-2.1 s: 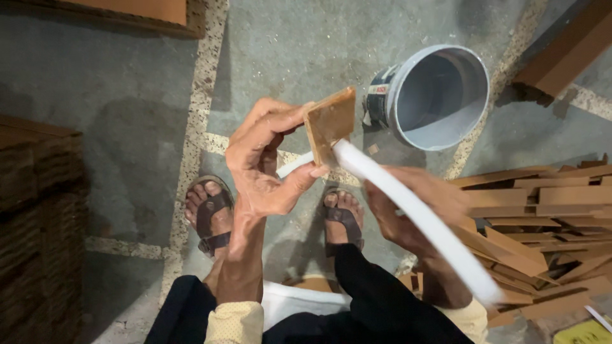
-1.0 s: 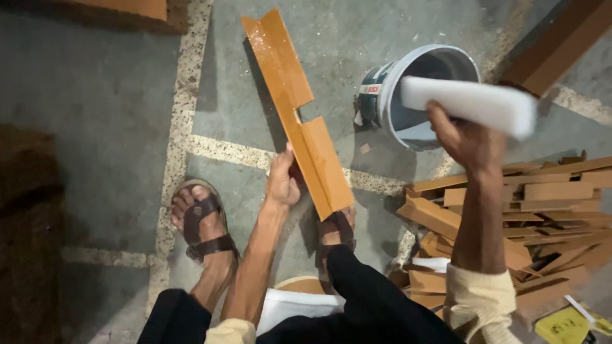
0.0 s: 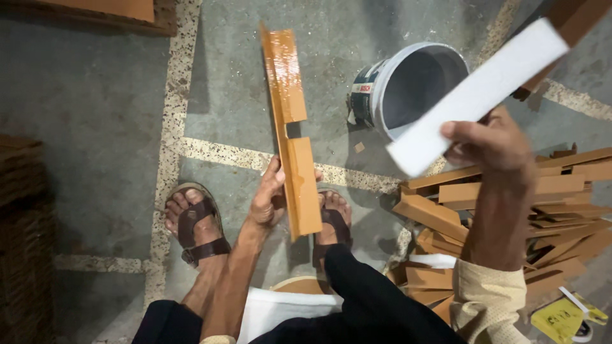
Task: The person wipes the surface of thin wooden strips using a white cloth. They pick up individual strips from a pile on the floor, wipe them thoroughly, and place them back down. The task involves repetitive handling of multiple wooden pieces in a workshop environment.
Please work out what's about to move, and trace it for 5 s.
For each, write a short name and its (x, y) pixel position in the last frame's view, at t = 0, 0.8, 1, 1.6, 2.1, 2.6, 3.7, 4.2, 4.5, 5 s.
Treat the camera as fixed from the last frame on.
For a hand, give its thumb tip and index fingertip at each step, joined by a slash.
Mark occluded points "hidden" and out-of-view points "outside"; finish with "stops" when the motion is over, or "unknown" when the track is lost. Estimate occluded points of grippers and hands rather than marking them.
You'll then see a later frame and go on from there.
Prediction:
notched brown angle strip: (290, 131) (293, 129) (294, 127) (297, 126) (295, 110) (303, 108) (286, 105) (274, 93) (275, 90) (276, 88)
white foam wiping cloth: (476, 97) (304, 73) (314, 31) (328, 84) (340, 110) (332, 175) (324, 122) (364, 167) (318, 167) (337, 165)
left hand: (283, 174)/(296, 154) (279, 169)/(292, 153) (276, 168)/(290, 158) (283, 167)/(294, 157) (285, 151)/(290, 141) (289, 147)/(292, 135) (275, 145)/(266, 128) (263, 120)/(256, 112) (264, 116)/(254, 109) (262, 109)/(255, 102)
right hand: (444, 126)/(443, 131) (300, 75)/(301, 57) (304, 45)/(313, 30) (317, 104)/(317, 88) (316, 111)/(316, 102) (319, 181)/(315, 174) (298, 136)/(300, 128) (323, 167)/(328, 157) (303, 163)/(296, 148) (315, 158)/(310, 138)

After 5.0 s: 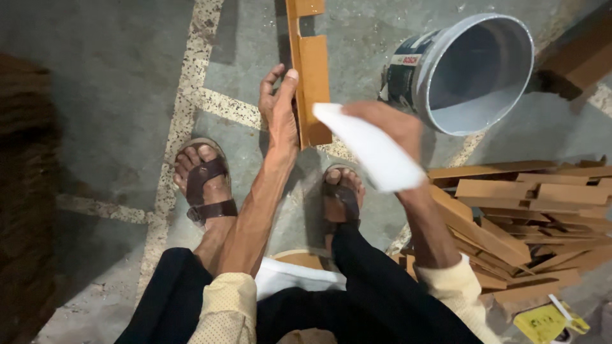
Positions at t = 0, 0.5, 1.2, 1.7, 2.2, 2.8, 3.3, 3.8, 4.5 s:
notched brown angle strip: (309, 53) (306, 52) (301, 55) (301, 53) (302, 54) (297, 42) (312, 33) outside outside
white foam wiping cloth: (371, 147) (380, 168) (386, 129) (357, 161) (363, 111) (362, 113) (403, 191) (408, 202) (412, 192)
left hand: (291, 74)/(282, 65) (285, 73)/(275, 64) (282, 75)/(274, 66) (279, 72)/(270, 67) (277, 69)/(281, 65) (279, 70)/(281, 58) (300, 73)/(296, 40) (338, 28)/outside outside
right hand: (348, 136)/(347, 113) (352, 155)/(350, 141) (346, 126)/(356, 120) (335, 160)/(337, 152) (333, 99)/(338, 88) (332, 101)/(336, 88) (362, 185)/(371, 171) (382, 193)/(387, 180) (391, 181)/(397, 169)

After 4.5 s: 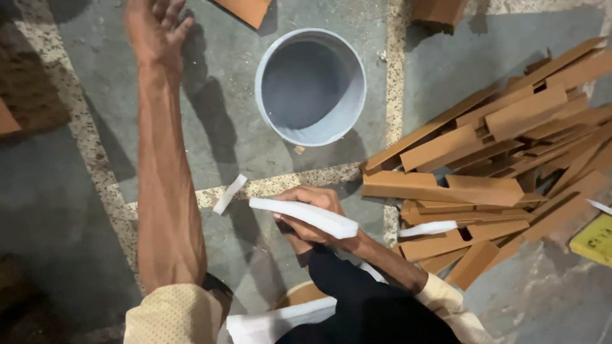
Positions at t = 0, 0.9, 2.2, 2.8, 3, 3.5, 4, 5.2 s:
notched brown angle strip: (244, 10) hidden outside outside outside outside outside outside
notched brown angle strip: (443, 189) (443, 189) (443, 189) (443, 189) (443, 189) (443, 189) (443, 189) (425, 203)
white foam wiping cloth: (306, 215) (383, 187) (374, 188) (373, 184) (374, 186) (372, 187) (370, 195) (399, 194)
left hand: outside (248, 193)/(247, 179) outside outside outside outside (94, 4)/(111, 12) (178, 201)/(178, 171)
right hand: (281, 216)/(278, 203) (382, 185)/(394, 164) (369, 189)/(382, 161) (366, 190)/(380, 160) (370, 189)/(381, 160) (371, 190)/(378, 164) (368, 195)/(373, 165) (385, 186)/(391, 162)

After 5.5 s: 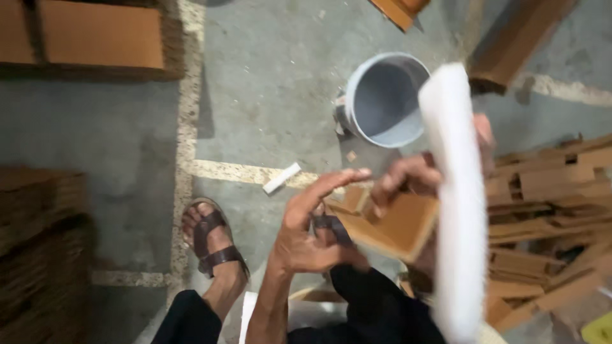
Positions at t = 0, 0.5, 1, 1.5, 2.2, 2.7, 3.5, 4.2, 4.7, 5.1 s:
notched brown angle strip: (387, 225) (294, 176) (204, 129) (216, 106) (256, 110) (272, 139) (299, 106) (329, 121) (338, 141) (351, 137)
white foam wiping cloth: (457, 196) (323, 168) (342, 121) (302, 120) (336, 138) (425, 98) (396, 97) (467, 100) (478, 100) (420, 143)
left hand: (365, 254)/(348, 177) (300, 176)/(295, 168) (212, 150)/(198, 142) (264, 161)/(254, 144) (270, 137)/(271, 122) (250, 190)/(288, 168) (281, 190)/(291, 117) (297, 204)/(325, 175) (300, 222)/(326, 197) (310, 234)/(326, 175)
right hand: (408, 185)/(430, 148) (323, 189)/(360, 104) (296, 174)/(371, 85) (283, 171)/(347, 85) (315, 172)/(380, 117) (400, 103)/(408, 104) (376, 116)/(387, 120) (464, 103)/(478, 136) (471, 112)/(457, 118) (408, 110)/(415, 96)

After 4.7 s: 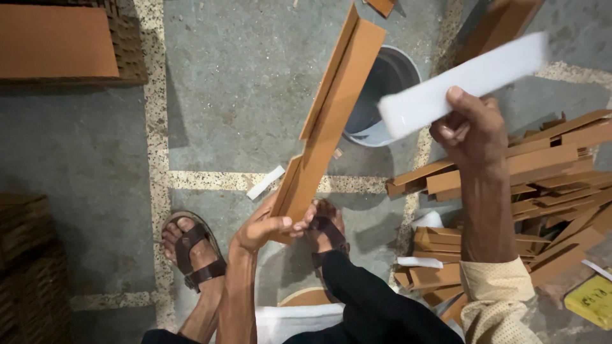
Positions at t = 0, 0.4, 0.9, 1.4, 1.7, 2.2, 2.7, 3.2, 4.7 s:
notched brown angle strip: (320, 134) (334, 129) (340, 132) (340, 131) (337, 134) (281, 133) (263, 141) (273, 143) (268, 143)
white foam wiping cloth: (464, 84) (407, 136) (503, 42) (484, 43) (473, 32) (337, 39) (281, 82) (299, 148) (291, 117)
left hand: (288, 225)/(312, 194) (300, 236)/(311, 172) (298, 243)/(308, 178) (298, 242)/(308, 178) (295, 246)/(309, 178) (262, 219)/(285, 174) (248, 194)/(275, 169) (256, 178)/(278, 159) (260, 181)/(275, 181)
right hand: (457, 97)/(442, 104) (394, 100)/(400, 86) (456, 30)/(486, 11) (425, 48)/(440, 36) (409, 56)/(419, 46) (309, 66)/(312, 56) (270, 111)/(272, 100) (285, 170)/(288, 160) (289, 150)/(290, 135)

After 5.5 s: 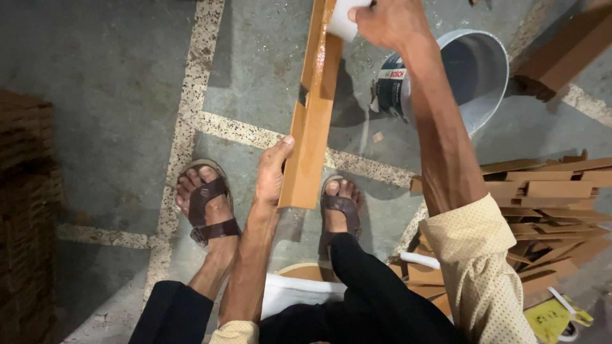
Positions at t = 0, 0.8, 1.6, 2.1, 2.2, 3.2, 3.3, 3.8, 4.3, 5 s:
white foam wiping cloth: (346, 16) (337, 29) (405, 15) (407, 36) (433, 27) (340, 9) (333, 8) (327, 28) (339, 11) (398, 114)
left hand: (289, 140)/(307, 140) (292, 136)/(307, 138) (284, 137)/(301, 139) (277, 135)/(294, 134) (278, 135)/(296, 136) (296, 141)/(302, 125) (296, 141)/(300, 124) (298, 141)/(300, 123) (297, 139)/(301, 123) (292, 123)/(295, 110)
right hand: (355, 16)/(362, 5) (338, 37)/(341, 28) (376, 29)/(381, 29) (385, 74)/(384, 68) (400, 54)/(397, 52) unknown

